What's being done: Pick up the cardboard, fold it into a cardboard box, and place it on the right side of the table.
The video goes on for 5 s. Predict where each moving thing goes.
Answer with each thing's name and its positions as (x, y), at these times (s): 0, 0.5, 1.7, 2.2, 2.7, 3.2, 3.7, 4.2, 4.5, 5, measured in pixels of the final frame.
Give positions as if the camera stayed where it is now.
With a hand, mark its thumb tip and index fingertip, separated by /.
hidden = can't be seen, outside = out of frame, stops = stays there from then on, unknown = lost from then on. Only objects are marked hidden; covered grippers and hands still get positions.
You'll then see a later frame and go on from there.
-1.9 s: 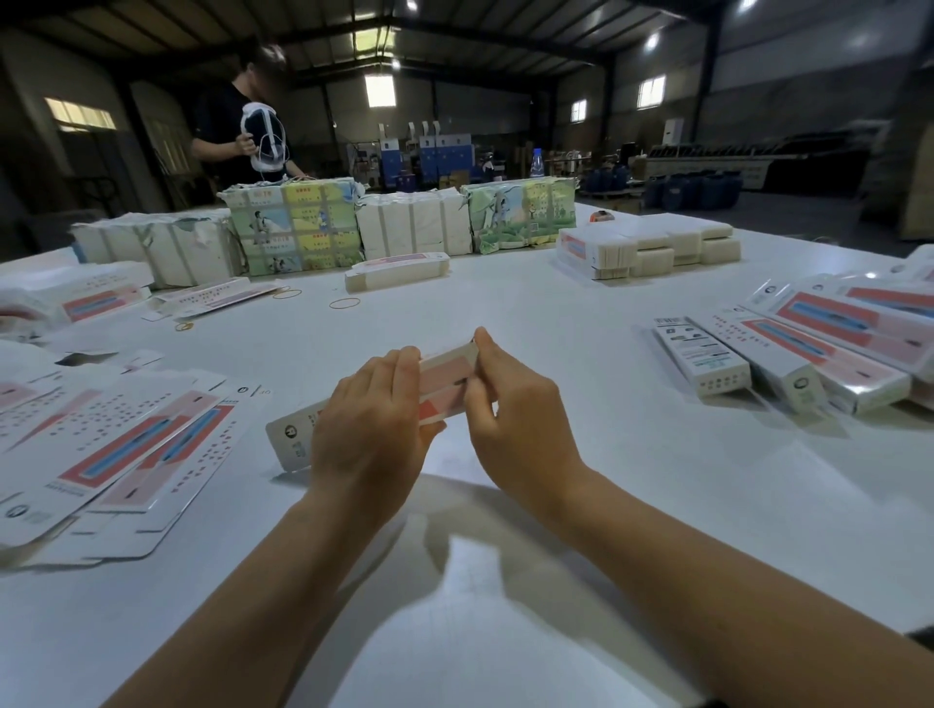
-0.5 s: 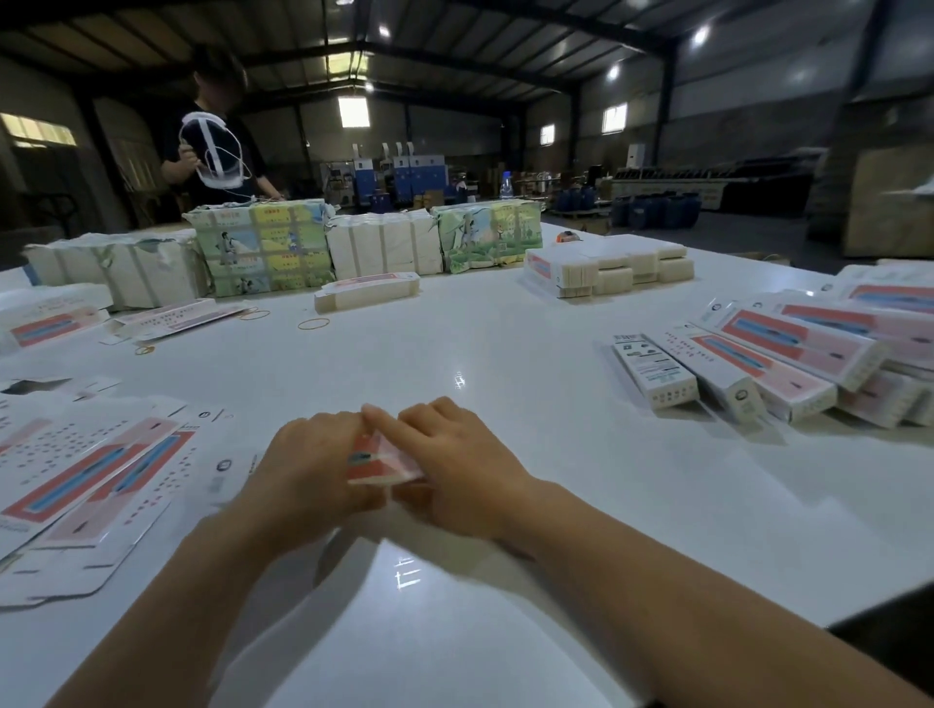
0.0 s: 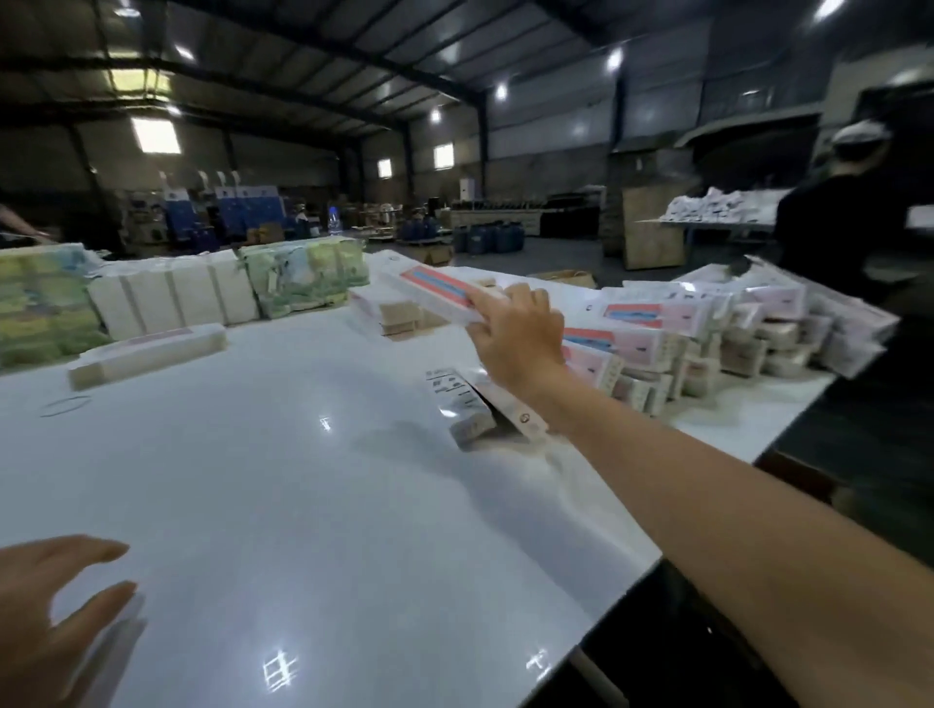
white and pink cardboard box: (433, 289) (576, 361) hidden (481, 377) stops
white and pink cardboard box: hidden hidden hidden outside (125, 515) (99, 522) (73, 561) (75, 572) (52, 565) (55, 587)
right hand: (480, 313)/(470, 282) (480, 345)/(480, 321) unknown

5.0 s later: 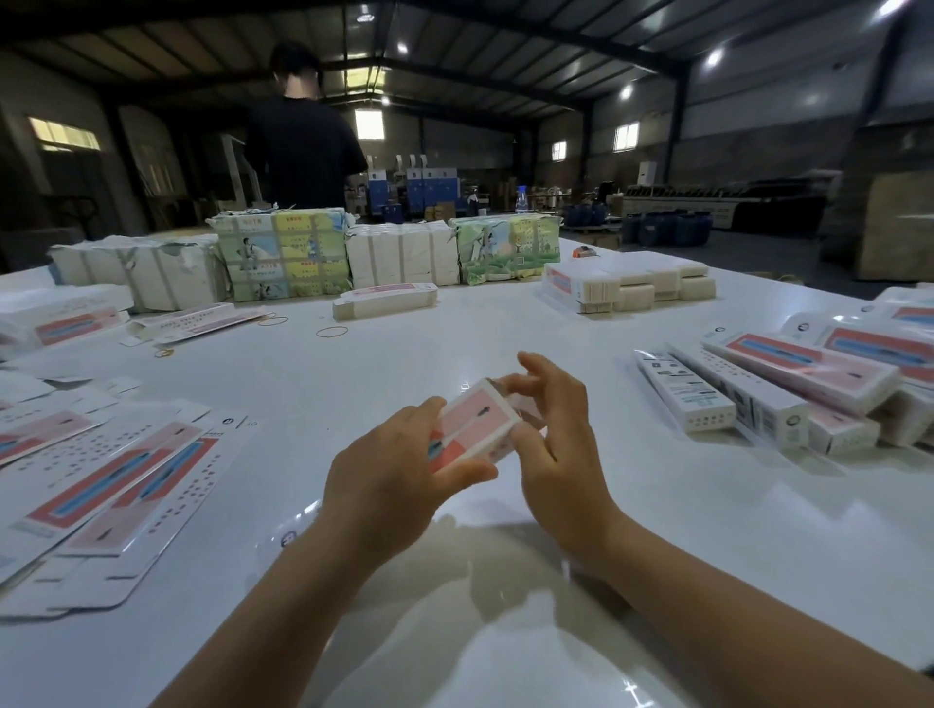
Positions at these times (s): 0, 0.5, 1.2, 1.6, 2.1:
white and pink cardboard box: (401, 460) (405, 470) (389, 479) (395, 471) (398, 479)
left hand: (497, 465)/(459, 397) (497, 455)/(452, 383) (486, 472)/(428, 416) (484, 477)/(429, 407) (486, 493)/(432, 418)
right hand: (513, 417)/(504, 362) (494, 402)/(543, 353) (496, 406)/(482, 389) (510, 388)/(488, 382) (522, 401)/(487, 424)

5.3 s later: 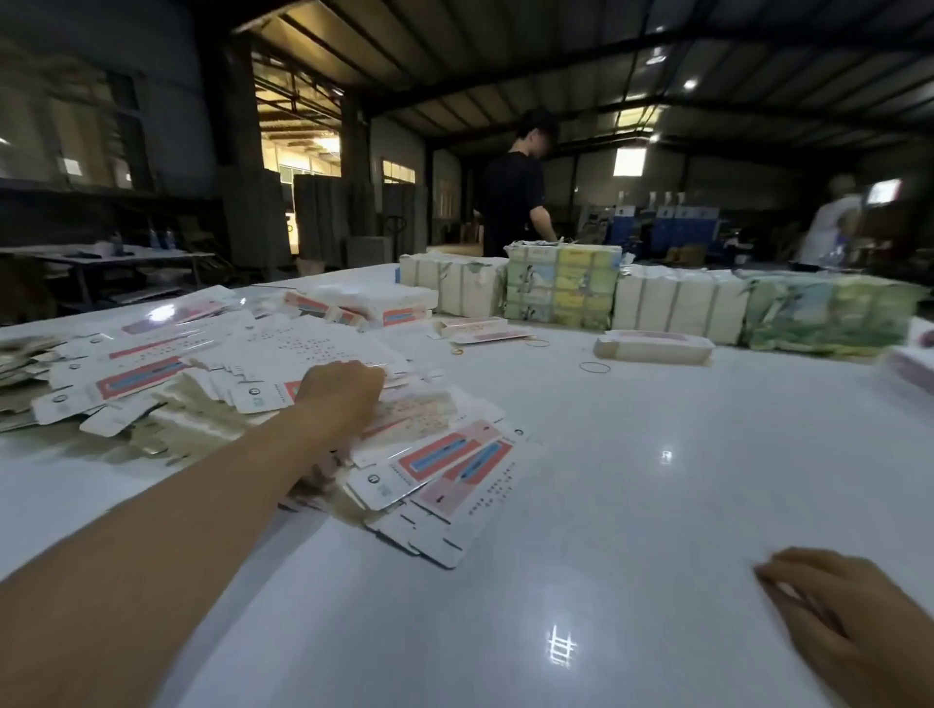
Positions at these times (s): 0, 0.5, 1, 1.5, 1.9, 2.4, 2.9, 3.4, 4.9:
white and pink cardboard box: hidden (806, 517) (783, 535) (792, 562) (787, 568) (794, 574) (773, 547) (794, 585) (773, 587)

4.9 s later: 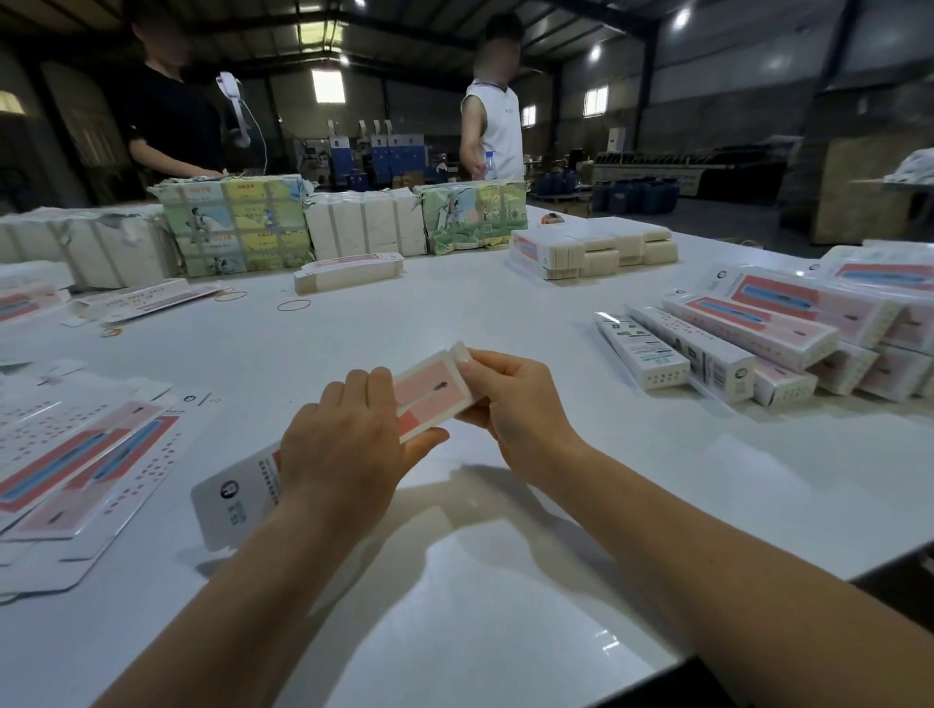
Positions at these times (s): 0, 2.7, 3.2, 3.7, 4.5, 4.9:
white and pink cardboard box: (344, 442) hidden hidden hidden (839, 269) (839, 269)
white and pink cardboard box: outside outside hidden hidden (411, 388) (380, 408)
left hand: (443, 429)/(374, 409) (373, 426)/(373, 425) unknown
right hand: (457, 353)/(436, 360) (446, 434)/(432, 430) unknown

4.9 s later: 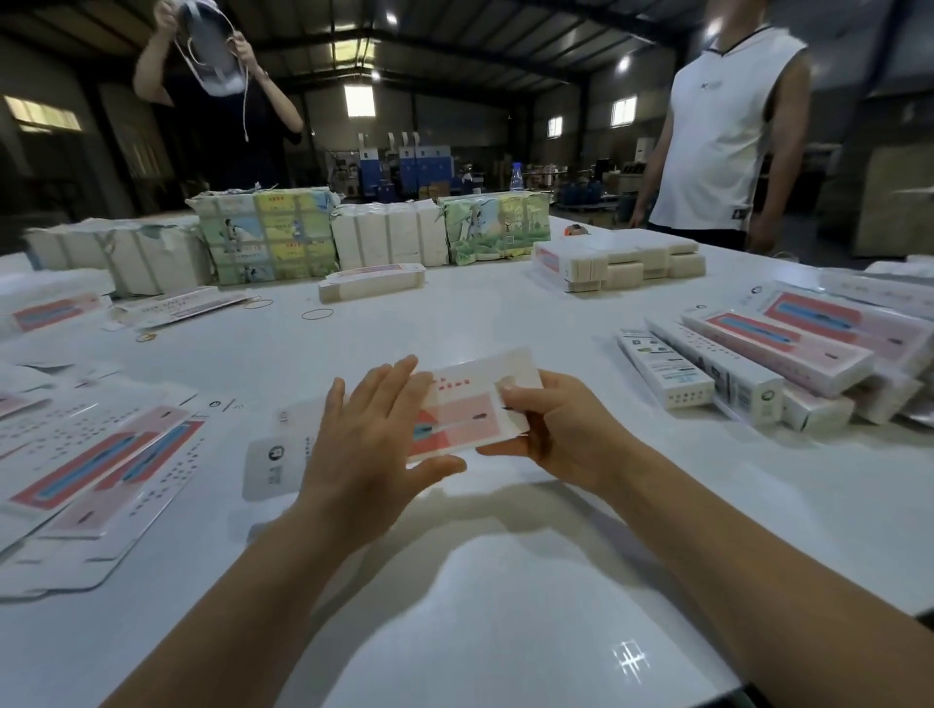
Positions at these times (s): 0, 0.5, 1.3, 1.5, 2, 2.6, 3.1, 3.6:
white and pink cardboard box: (394, 425) (388, 441) (379, 443) (380, 445) (385, 454) (375, 470) (378, 457) (378, 460)
left hand: (454, 459)/(426, 376) (481, 475)/(432, 390) (464, 434)/(420, 393) (472, 438)/(430, 397) (478, 432)/(428, 403) (484, 441)/(431, 414) (480, 447)/(422, 386) (473, 477)/(415, 418)
right hand: (496, 390)/(480, 385) (475, 425)/(468, 401) (479, 401)/(463, 386) (484, 407)/(466, 388) (484, 408)/(480, 341) (481, 403)/(467, 390) (491, 387)/(474, 375) (505, 400)/(471, 417)

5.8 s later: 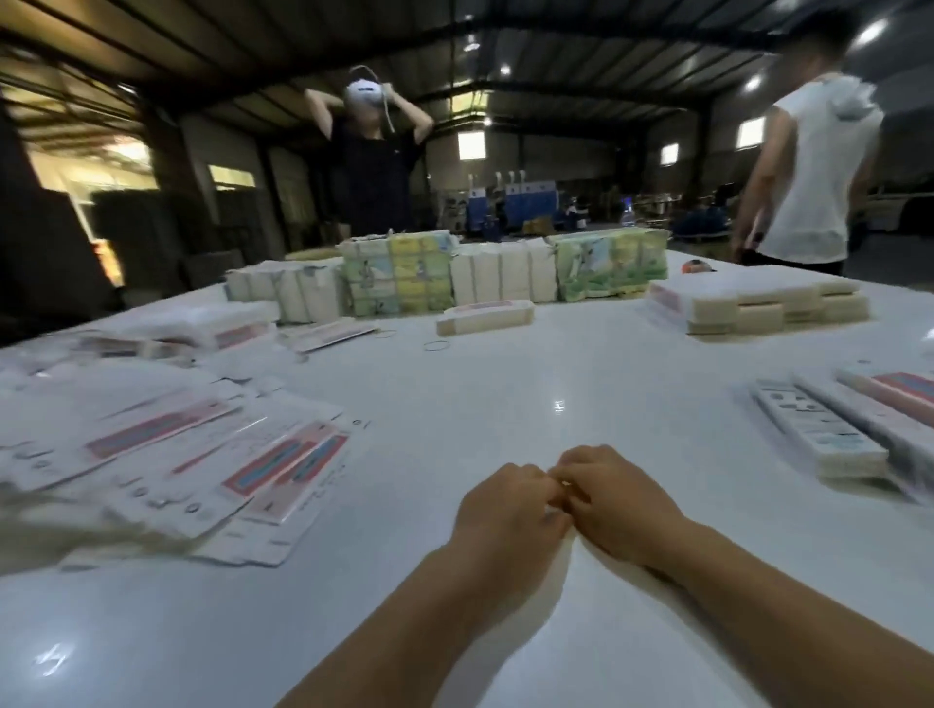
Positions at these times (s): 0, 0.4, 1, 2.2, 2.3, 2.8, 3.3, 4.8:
white and pink cardboard box: (143, 432) hidden hidden (496, 458) (502, 457) (485, 468) (487, 471) (470, 491)

